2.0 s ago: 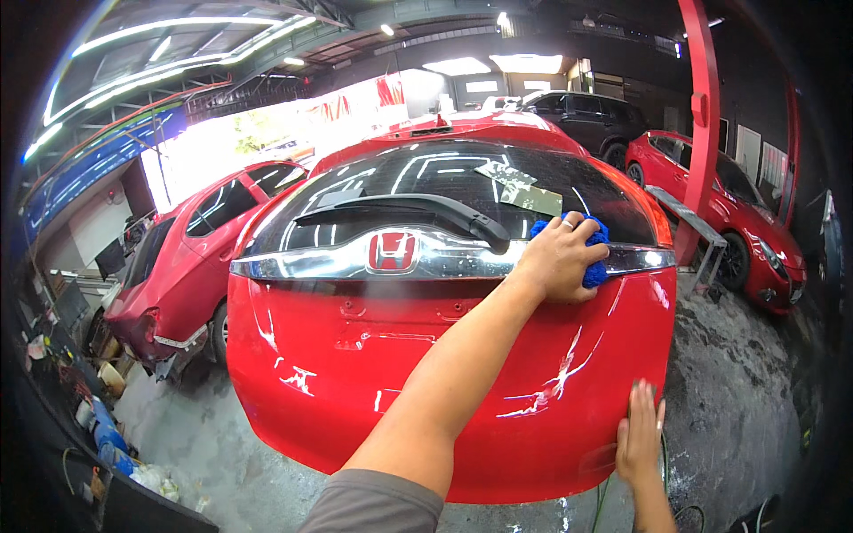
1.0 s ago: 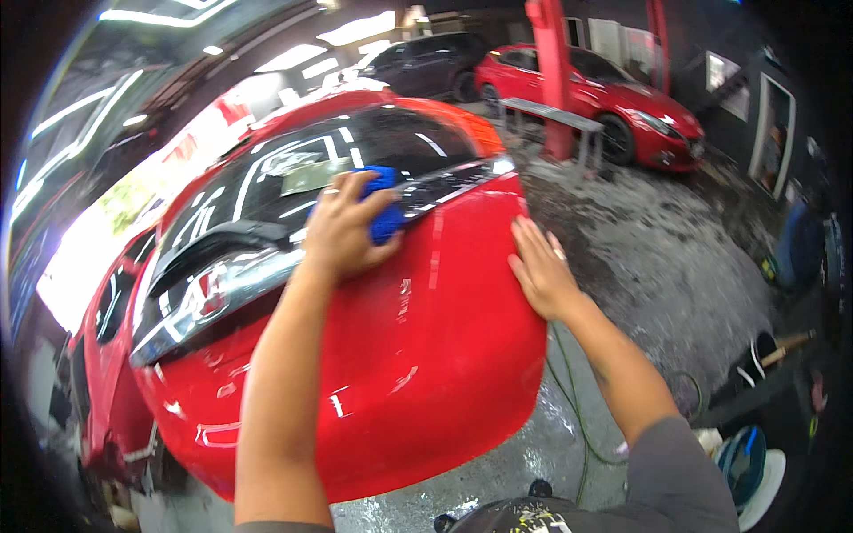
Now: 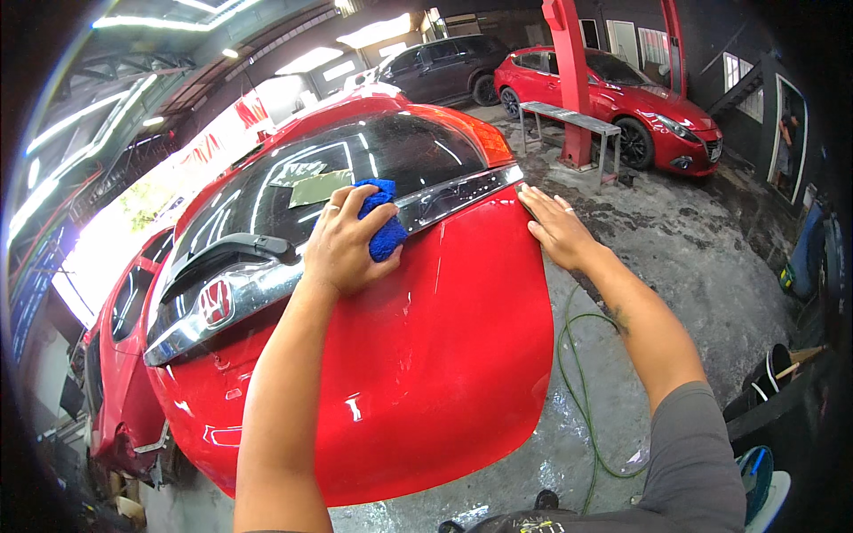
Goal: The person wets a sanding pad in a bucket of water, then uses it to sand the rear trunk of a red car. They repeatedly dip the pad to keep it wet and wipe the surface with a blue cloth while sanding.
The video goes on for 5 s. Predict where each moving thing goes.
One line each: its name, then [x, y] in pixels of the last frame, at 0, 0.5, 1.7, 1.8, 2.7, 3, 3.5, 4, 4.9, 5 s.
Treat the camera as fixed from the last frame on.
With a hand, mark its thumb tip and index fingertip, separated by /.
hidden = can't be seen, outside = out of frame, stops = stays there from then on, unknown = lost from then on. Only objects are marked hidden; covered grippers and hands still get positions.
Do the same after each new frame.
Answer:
blue cloth: [380, 217] [384, 217] [397, 202] [398, 205] [381, 216] [386, 216] [381, 217] [382, 215] [331, 312] [312, 326]
gray-green sanding pad: hidden hidden hidden [487, 316] [463, 268] [462, 361] [507, 335] [551, 354] [604, 377] [619, 385]
left hand: [390, 251]/[395, 212] [394, 248]/[397, 209] [420, 244]/[414, 204] [424, 243]/[418, 203] [397, 245]/[396, 208] [394, 247]/[393, 211] [398, 241]/[397, 204] [400, 240]/[396, 204] [364, 321]/[343, 316] [348, 330]/[326, 327]
right hand: [525, 228]/[520, 195] [541, 203]/[538, 181] [482, 359]/[479, 316] [483, 357]/[482, 314] [440, 322]/[449, 276] [441, 395]/[446, 350] [476, 369]/[491, 333] [584, 376]/[586, 349] [605, 390]/[611, 371] [618, 395]/[622, 379]

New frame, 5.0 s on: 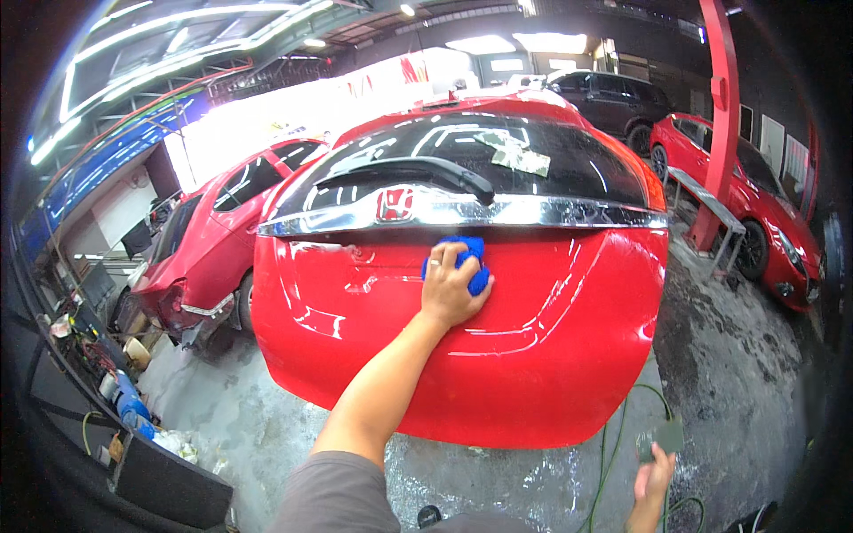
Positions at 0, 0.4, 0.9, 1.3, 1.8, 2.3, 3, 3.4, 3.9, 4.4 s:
blue cloth: [467, 263] [578, 256] [467, 320] [353, 311] [362, 289] stops
gray-green sanding pad: [661, 438] [670, 448] [674, 379] [652, 299] [573, 317] [593, 271] [560, 298] [554, 305] [567, 277] [604, 271]
left hand: [494, 279]/[479, 269] [608, 271]/[589, 262] [483, 330]/[473, 321] [367, 306]/[353, 306] [383, 291]/[367, 291] [383, 294]/[368, 293] [371, 289]/[358, 285] [373, 294]/[359, 291] [381, 295]/[365, 297] [380, 297]/[365, 298]
right hand: [657, 446]/[665, 435] [666, 446]/[666, 443] [667, 381]/[673, 369] [639, 298]/[638, 280] [578, 317]/[570, 289] [592, 291]/[595, 253] [568, 297]/[566, 265] [566, 311]/[565, 273] [579, 287]/[578, 251] [613, 285]/[590, 247]

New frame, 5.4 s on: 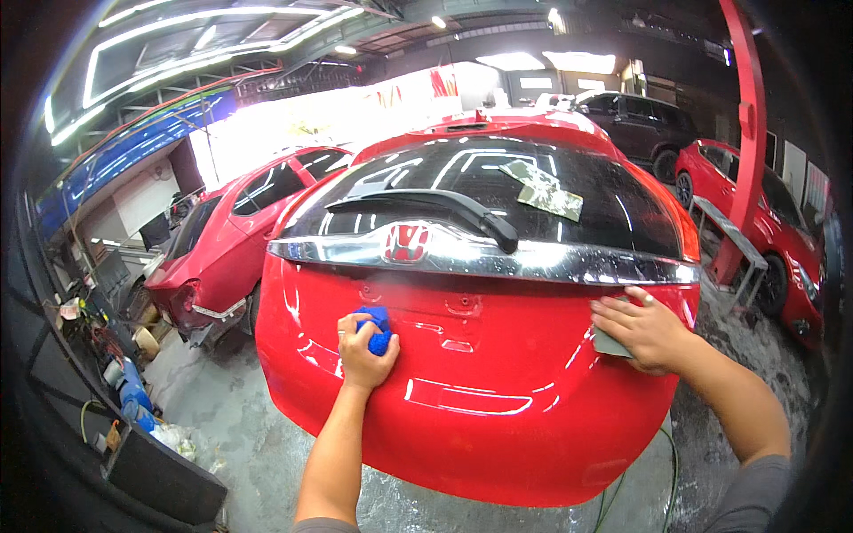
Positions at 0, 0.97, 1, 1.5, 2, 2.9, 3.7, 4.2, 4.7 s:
gray-green sanding pad: [613, 338] [615, 336] [609, 337] [573, 336] [533, 331] [505, 333] [531, 353] [507, 363] [513, 381]
right hand: [625, 353]/[598, 315] [616, 355]/[591, 313] [622, 355]/[598, 312] [584, 351]/[556, 311] [545, 342]/[526, 302] [523, 346]/[498, 305] [550, 365]/[519, 326] [534, 379]/[501, 343] [534, 395]/[501, 357]

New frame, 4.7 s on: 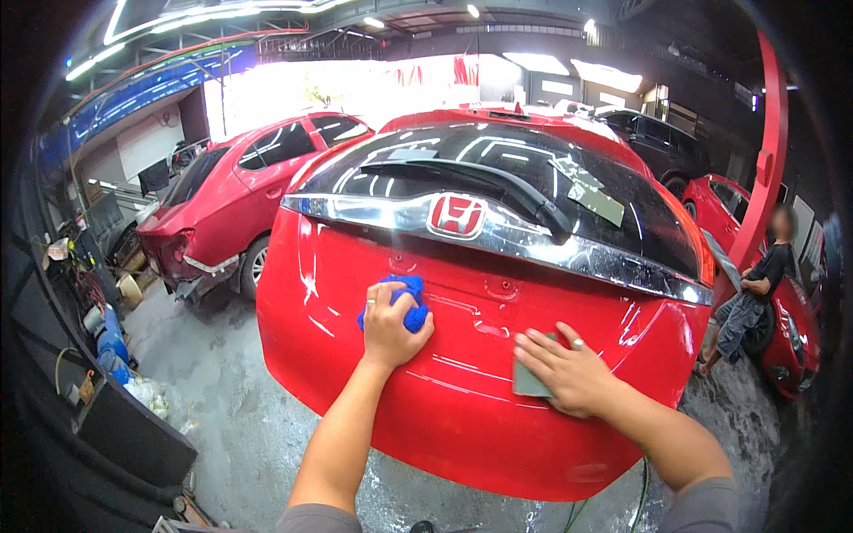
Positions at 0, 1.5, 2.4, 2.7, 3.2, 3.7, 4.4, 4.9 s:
gray-green sanding pad: [533, 372] [628, 340] [617, 336] [608, 330] [619, 337] [599, 376] [502, 396] [501, 369]
left hand: [427, 315]/[412, 309] [418, 310]/[403, 305] [412, 310]/[399, 306] [417, 310]/[403, 306] [414, 311]/[400, 307] [411, 307]/[396, 302] [418, 312]/[403, 306] [424, 313]/[411, 306]
right hand: [551, 388]/[525, 347] [619, 353]/[634, 315] [631, 349]/[617, 312] [619, 347]/[603, 309] [633, 353]/[609, 318] [603, 379]/[598, 347] [502, 406]/[503, 369] [503, 384]/[500, 345]

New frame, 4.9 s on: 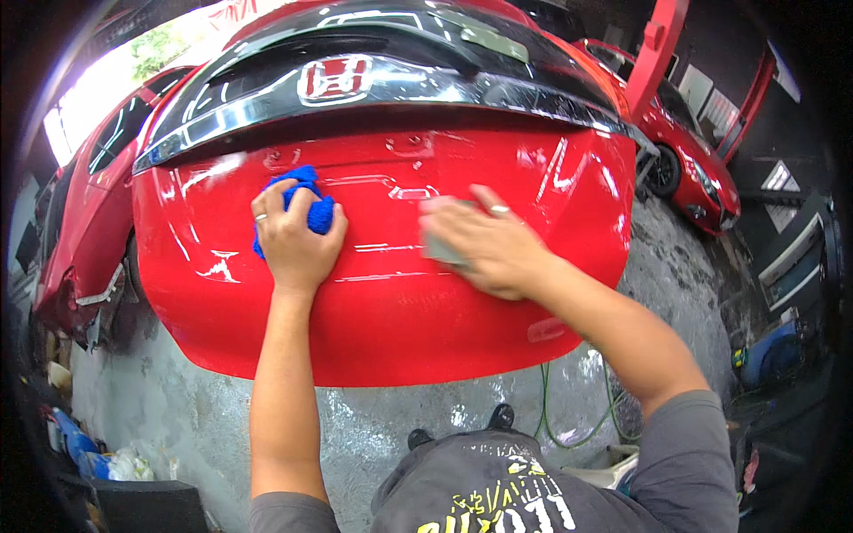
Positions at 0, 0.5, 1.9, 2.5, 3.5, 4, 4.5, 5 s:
blue cloth: [304, 203] [304, 201] [373, 188] [539, 185] [193, 226] [198, 223] [192, 226] [187, 231]
gray-green sanding pad: [444, 240] [463, 237] [644, 333] [636, 285] [412, 237] [380, 211] [328, 210] [329, 238]
left hand: [333, 206]/[314, 202] [334, 207]/[314, 202] [411, 213]/[404, 194] [588, 206]/[574, 197] [215, 206]/[199, 214] [219, 209]/[204, 211] [212, 212]/[198, 213] [206, 215]/[193, 218]
right hand: [453, 256]/[433, 213] [469, 256]/[451, 207] [644, 340]/[651, 335] [637, 287]/[638, 288] [410, 276]/[401, 222] [375, 246]/[371, 195] [335, 244]/[321, 197] [340, 283]/[318, 223]

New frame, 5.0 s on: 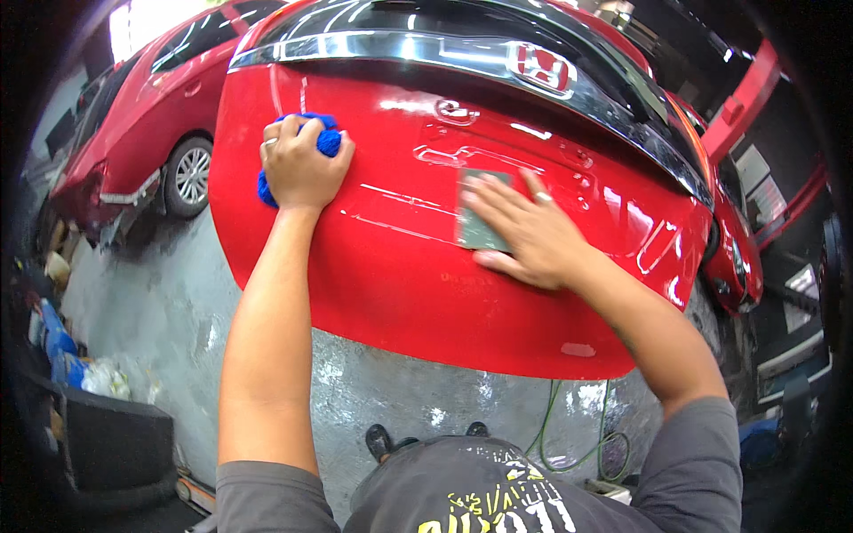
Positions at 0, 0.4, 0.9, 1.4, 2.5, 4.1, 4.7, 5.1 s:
blue cloth: [309, 144] [325, 143] [322, 141] [335, 139] [325, 141] [325, 170] [334, 162] [333, 165]
gray-green sanding pad: [481, 211] [402, 186] [427, 180] [398, 204] [625, 283] [638, 267] [457, 255] [630, 284]
left hand: [341, 135]/[322, 133] [358, 130]/[337, 129] [357, 132]/[338, 126] [368, 130]/[348, 123] [350, 132]/[335, 120] [358, 157]/[335, 160] [364, 150]/[341, 155] [364, 150]/[342, 154]
right hand: [479, 257]/[472, 192] [395, 239]/[399, 169] [406, 230]/[418, 162] [379, 254]/[387, 185] [611, 303]/[619, 279] [642, 270]/[653, 245] [474, 268]/[490, 236] [628, 297]/[635, 265]

